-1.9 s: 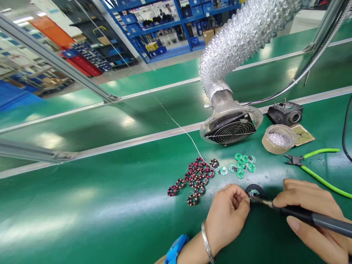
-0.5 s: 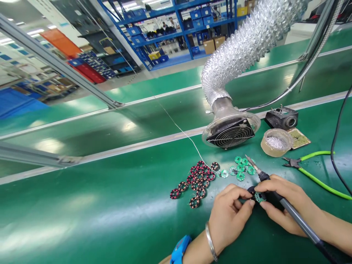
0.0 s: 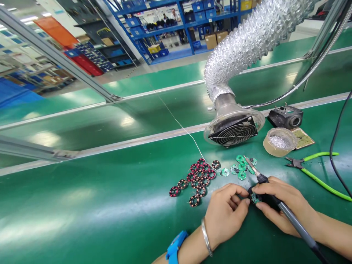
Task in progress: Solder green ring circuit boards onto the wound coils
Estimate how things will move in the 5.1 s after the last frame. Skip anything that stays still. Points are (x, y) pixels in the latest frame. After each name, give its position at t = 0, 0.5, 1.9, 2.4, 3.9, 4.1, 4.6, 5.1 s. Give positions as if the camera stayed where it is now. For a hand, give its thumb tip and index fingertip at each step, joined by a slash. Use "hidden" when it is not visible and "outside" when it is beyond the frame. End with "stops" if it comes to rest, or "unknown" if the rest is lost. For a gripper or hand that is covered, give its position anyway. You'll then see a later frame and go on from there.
soldering iron: (279, 204) (285, 198) (281, 198) (285, 201) (296, 187) (292, 190) (285, 204) (291, 196)
green ring circuit board on coil: (255, 197) (255, 196) (261, 222) stops
wound copper coil: (195, 200) (195, 200) (236, 204) (258, 194) (257, 197) (259, 197) (257, 200) (258, 196)
green ring circuit board: (252, 169) (252, 169) (252, 169) (252, 169) (262, 182) (258, 185) (256, 193) (268, 185)
left hand: (246, 201)/(250, 200) (259, 209)/(262, 211) (240, 211)/(239, 198) (263, 206)/(259, 190) (255, 205)/(256, 188) (254, 204)/(258, 193) (252, 188)/(252, 197) (256, 207)/(260, 192)
right hand: (262, 201)/(255, 193) (268, 197)/(258, 189) (268, 190)/(258, 187) (270, 192)/(262, 190) (268, 180)/(270, 170) (266, 186)/(266, 176) (266, 197)/(259, 193) (274, 191)/(267, 185)

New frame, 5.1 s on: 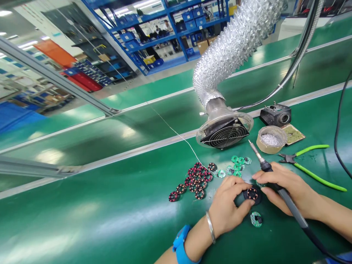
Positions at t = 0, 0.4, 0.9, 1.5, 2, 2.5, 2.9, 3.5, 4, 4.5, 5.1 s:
soldering iron: (281, 191) (272, 199) (274, 199) (292, 203) (299, 232) (298, 232) (289, 202) (272, 199) (273, 206) (274, 211) (296, 208)
green ring circuit board: (260, 183) (252, 196) (253, 195) (253, 194) (253, 193) (252, 193) (253, 194) hidden hidden (251, 195) (253, 195)
left hand: (252, 204)/(254, 190) (245, 198)/(247, 194) (245, 199)/(247, 202) (243, 197)/(246, 201) (244, 198)/(247, 201) (243, 198)/(247, 201) (242, 199)/(247, 202) (250, 204)/(254, 204) (252, 198)/(246, 203) (247, 199)/(245, 202) (247, 201)/(247, 205)
right hand: (267, 188)/(258, 182) (256, 204)/(248, 194) (258, 201)/(249, 194) (276, 202)/(262, 187) (283, 217)/(271, 218) (282, 219)/(270, 218) (271, 198)/(258, 188) (257, 193)/(246, 190) (259, 200)/(246, 194) (264, 203)/(246, 196) (280, 205)/(268, 204)

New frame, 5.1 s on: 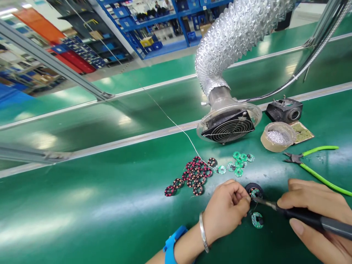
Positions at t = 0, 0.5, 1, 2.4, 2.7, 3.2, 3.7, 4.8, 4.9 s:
soldering iron: (310, 218) (306, 217) (313, 217) (311, 200) (292, 198) (280, 204) (281, 207) (294, 210) (307, 214)
left hand: (248, 200)/(247, 204) (246, 200)/(247, 205) (246, 200)/(247, 205) (246, 202)/(247, 204) (251, 208)/(251, 192) (256, 204)/(248, 197) (242, 200)/(244, 204) (248, 202)/(248, 206) (248, 202)/(249, 207)
right hand: (291, 212)/(277, 210) (287, 210)/(275, 210) (291, 211)/(283, 209) (290, 196)/(278, 183) (268, 189)/(263, 186) (262, 194)/(253, 192) (264, 195)/(254, 196) (275, 203)/(261, 192) (284, 209)/(268, 191)

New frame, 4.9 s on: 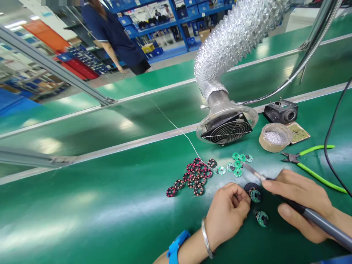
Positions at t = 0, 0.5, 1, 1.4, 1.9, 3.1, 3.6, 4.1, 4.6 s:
soldering iron: (300, 209) (305, 214) (305, 215) (304, 203) (280, 204) (278, 204) (284, 191) (278, 193) (281, 192)
green ring circuit board: (255, 195) (253, 193) (252, 193) (253, 195) (253, 196) (258, 197) (257, 193) (249, 194) (250, 218)
left hand: (247, 202)/(248, 206) (246, 201)/(248, 206) (246, 202)/(247, 206) (247, 201)/(248, 205) (248, 200)/(248, 203) (249, 201)/(248, 204) (251, 197)/(253, 198) (252, 204)/(258, 199) (252, 224)/(251, 221)
right hand: (280, 206)/(263, 188) (290, 214)/(277, 213) (291, 215)/(278, 212) (283, 198)/(270, 188) (265, 198)/(253, 193) (266, 199)/(252, 194) (266, 195)/(259, 186) (262, 197)/(253, 189) (271, 193)/(258, 186)

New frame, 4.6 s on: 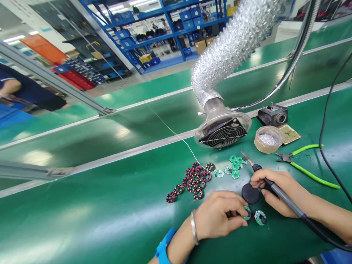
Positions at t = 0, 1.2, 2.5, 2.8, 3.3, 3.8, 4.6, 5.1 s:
soldering iron: (277, 191) (255, 169) (279, 202) (271, 197) (270, 191) (267, 196) (277, 183) (266, 177)
green ring circuit board on coil: (260, 218) (170, 125) (150, 133) stops
green ring circuit board: (246, 213) (167, 126) (145, 136) stops
wound copper coil: (211, 167) (211, 167) (251, 194) stops
green ring circuit board: (245, 161) (245, 161) (245, 161) (245, 161) (245, 161) (245, 161) (245, 161) (253, 172)
left hand: (251, 224)/(250, 221) (175, 124)/(172, 122) (251, 199)/(248, 187) (252, 204)/(250, 188) (245, 195)/(250, 199) (245, 201)/(247, 194) (246, 204)/(249, 207) (246, 217)/(256, 219)
right hand: (268, 192)/(255, 186) (248, 172)/(245, 159) (260, 201)/(260, 190) (257, 197)/(253, 191) (256, 197)/(254, 189) (256, 195)/(251, 192) (268, 186)/(260, 180) (258, 176)/(251, 171)

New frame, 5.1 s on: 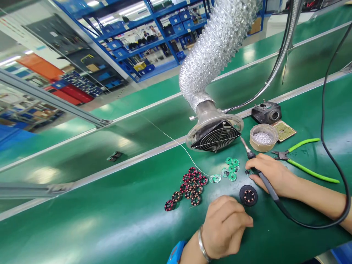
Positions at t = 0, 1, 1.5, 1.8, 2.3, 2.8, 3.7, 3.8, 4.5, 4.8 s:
soldering iron: (262, 177) (273, 189) (267, 201) (268, 199) (265, 199) (269, 204) (295, 221) (293, 221) (296, 218) (273, 204)
green ring circuit board: (249, 172) (249, 188) (249, 198) stops
left hand: (244, 221)/(253, 223) (245, 208)/(251, 200) (237, 208)/(241, 207) (243, 202)/(245, 204) (244, 202)/(246, 205) (241, 199)/(245, 205) (240, 201)/(243, 205) stops
right hand: (255, 176)/(247, 172) (264, 182)/(258, 184) (255, 199)/(245, 200) (257, 195)/(245, 198) (254, 197)/(244, 199) (253, 199)/(243, 200) (282, 221)/(266, 217) (280, 220)/(264, 216) (281, 219)/(265, 212) (258, 196)/(244, 193)

